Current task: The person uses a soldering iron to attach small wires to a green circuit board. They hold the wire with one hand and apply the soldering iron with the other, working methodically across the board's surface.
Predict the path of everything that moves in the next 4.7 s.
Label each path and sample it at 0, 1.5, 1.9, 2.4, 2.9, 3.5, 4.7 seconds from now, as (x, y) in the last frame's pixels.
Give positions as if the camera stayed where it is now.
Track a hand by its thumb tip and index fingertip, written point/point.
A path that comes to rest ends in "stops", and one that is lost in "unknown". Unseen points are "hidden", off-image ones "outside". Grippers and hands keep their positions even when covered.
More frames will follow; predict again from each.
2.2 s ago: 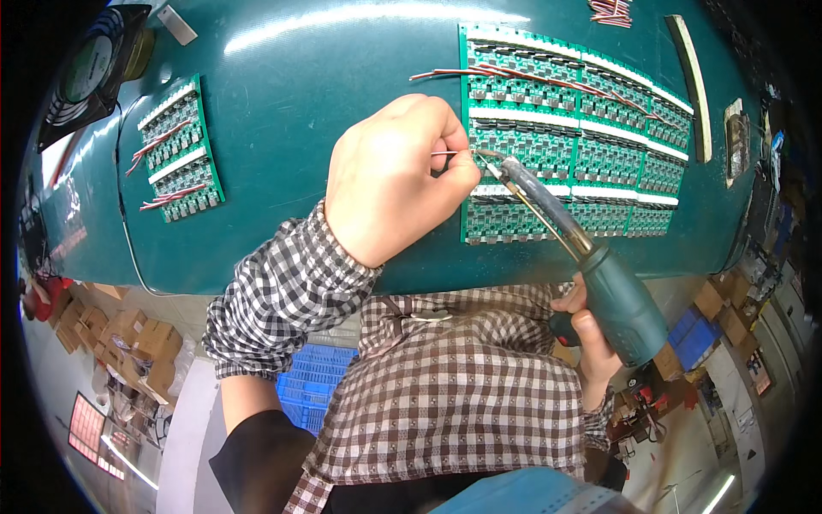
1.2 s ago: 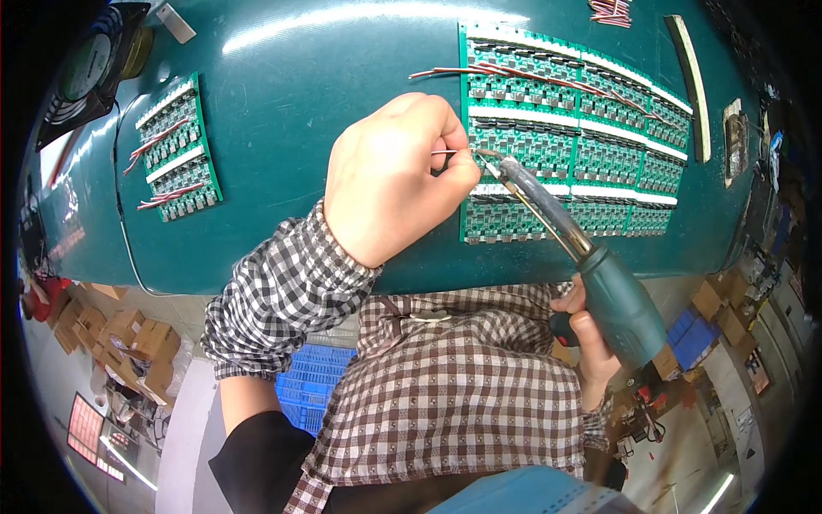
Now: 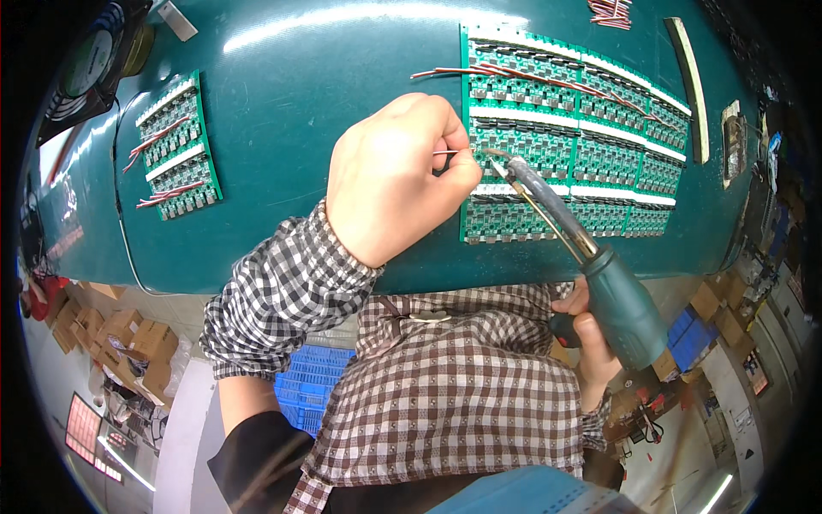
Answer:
teal soldering gun: (606, 274) (732, 318) (691, 298) (646, 268) (637, 275) (645, 286) (568, 297)
short red, white and black wire: hidden (387, 146) (403, 138) (421, 153) (421, 153) (421, 153) (432, 149)
right hand: (578, 314)/(589, 269) (740, 281)/(739, 274) (688, 314)/(670, 289) (645, 314)/(613, 278) (627, 314)/(601, 277) (622, 325)/(613, 285) (515, 328)/(536, 302)

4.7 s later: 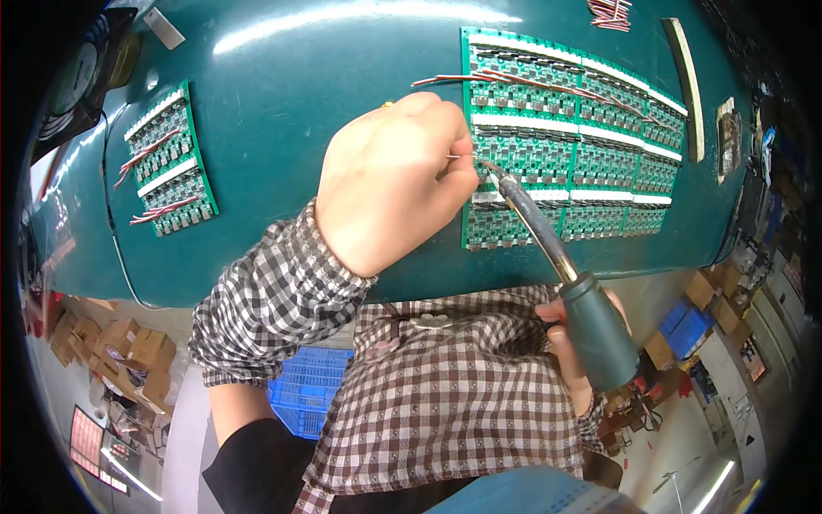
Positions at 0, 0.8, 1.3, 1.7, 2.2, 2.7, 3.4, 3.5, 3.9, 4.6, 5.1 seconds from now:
teal soldering gun: (582, 298) (578, 295) (587, 304) (606, 284) (609, 275) (597, 284) (582, 289) (582, 288) (580, 287) (597, 285) (604, 276)
right hand: (533, 330)/(551, 303) (527, 328)/(551, 302) (535, 335)/(554, 311) (577, 329)/(578, 290) (595, 314)/(581, 276) (569, 323)/(567, 290) (531, 327)/(553, 298) (529, 328)/(554, 297) (530, 326)/(556, 295) (561, 326)/(569, 292) (583, 318)/(575, 290)

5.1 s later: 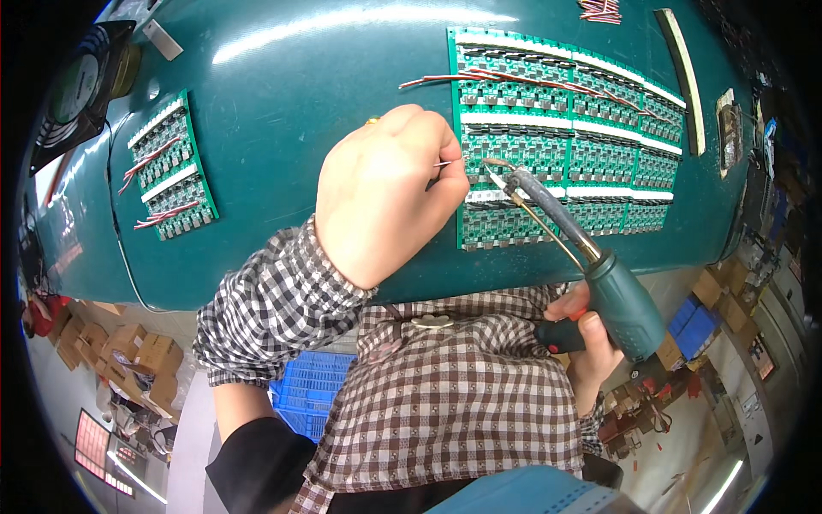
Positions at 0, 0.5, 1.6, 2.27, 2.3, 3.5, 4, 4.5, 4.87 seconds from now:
teal soldering gun: (606, 275) (604, 269) (599, 268) (603, 275) (604, 276) (676, 248) (682, 291) (674, 304) (688, 292)
right hand: (585, 318)/(578, 290) (583, 316)/(576, 281) (575, 314)/(574, 274) (578, 318)/(572, 294) (580, 319)/(575, 291) (674, 279)/(647, 251) (675, 311)/(656, 290) (668, 319)/(655, 297) (681, 312)/(665, 290)

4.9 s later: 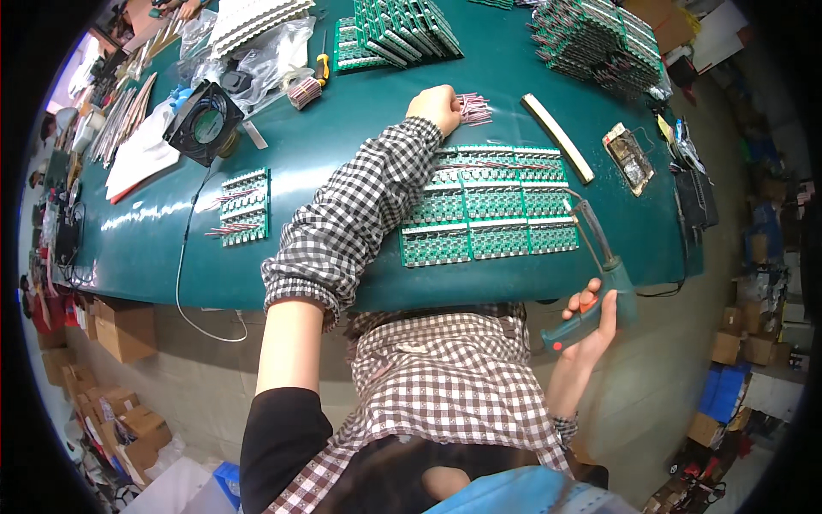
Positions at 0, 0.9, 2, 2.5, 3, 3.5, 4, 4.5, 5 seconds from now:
teal soldering gun: (614, 272) (577, 223) (525, 255) (519, 254) (518, 252) (557, 230) (579, 173) (601, 186) (591, 254)
short red, white and black wire: hidden (398, 137) (395, 219) (396, 218) (399, 217) hidden hidden hidden hidden
left hand: (458, 115)/(450, 109) (393, 134)/(384, 132) (402, 215)/(398, 213) (401, 215)/(399, 211) (404, 213)/(400, 209) (409, 225)/(404, 223) (425, 205)/(418, 203) (427, 203)/(421, 199) (411, 185)/(408, 180)
right hand: (617, 291)/(594, 284) (586, 245)/(564, 243) (519, 278)/(514, 268) (514, 277)/(511, 268) (510, 279)/(508, 271) (561, 241)/(542, 247) (602, 187)/(575, 194) (614, 194)/(590, 189) (598, 269)/(569, 262)

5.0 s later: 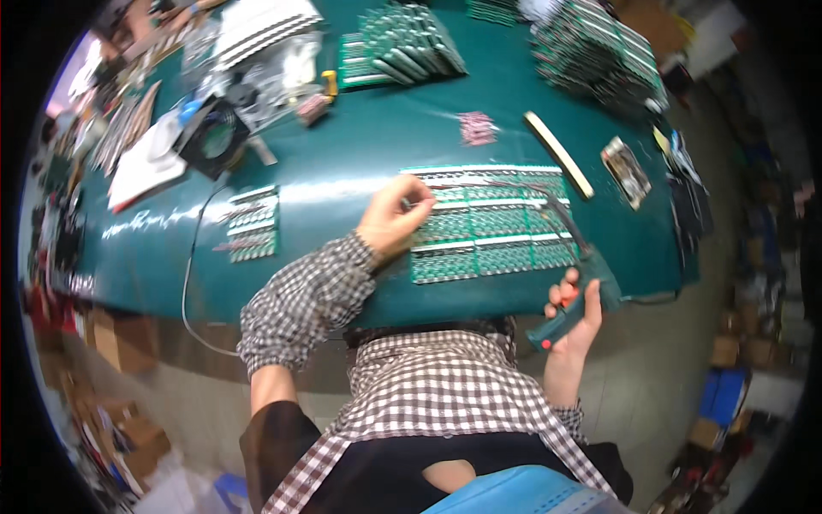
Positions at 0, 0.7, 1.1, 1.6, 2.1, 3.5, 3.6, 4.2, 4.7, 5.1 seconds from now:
teal soldering gun: (591, 266) (558, 267) (550, 264) (557, 259) (563, 261) (541, 273) (540, 272) (529, 274) stops
left hand: (429, 204)/(426, 199) (454, 215)/(460, 213) (454, 210)/(460, 211) (436, 221)/(445, 214) (405, 229)/(404, 224) (414, 234)/(412, 230) stops
right hand: (598, 279)/(571, 274) (559, 295)/(536, 279) (551, 291)/(530, 279) (565, 281)/(537, 276) (569, 283)/(546, 279) (537, 297)/(528, 288) (534, 297)/(526, 289) (523, 302)/(519, 289) (518, 299)/(516, 289) (514, 302)/(514, 287)

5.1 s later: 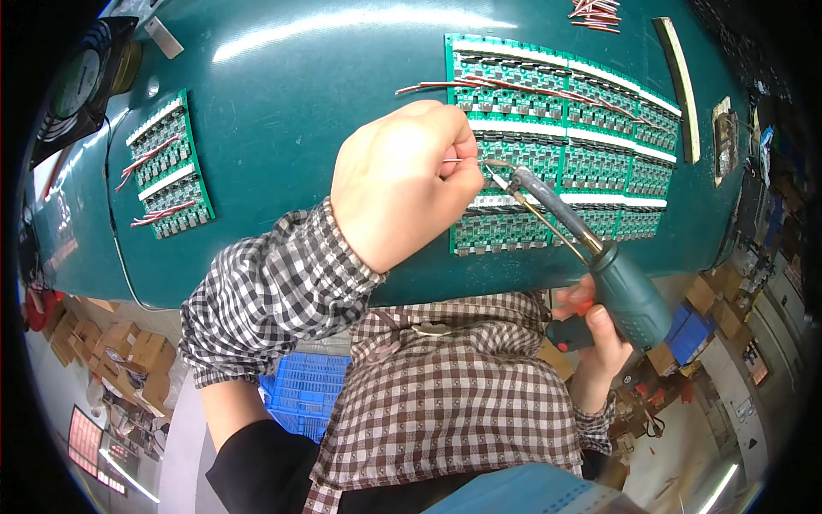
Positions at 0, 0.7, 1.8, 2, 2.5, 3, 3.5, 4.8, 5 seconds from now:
teal soldering gun: (611, 263) (608, 264) (612, 273) (608, 274) (606, 275) stops
right hand: (589, 312)/(589, 273) (586, 312)/(590, 272) (585, 320)/(588, 279) (580, 321)/(583, 281) (582, 318)/(576, 299) stops

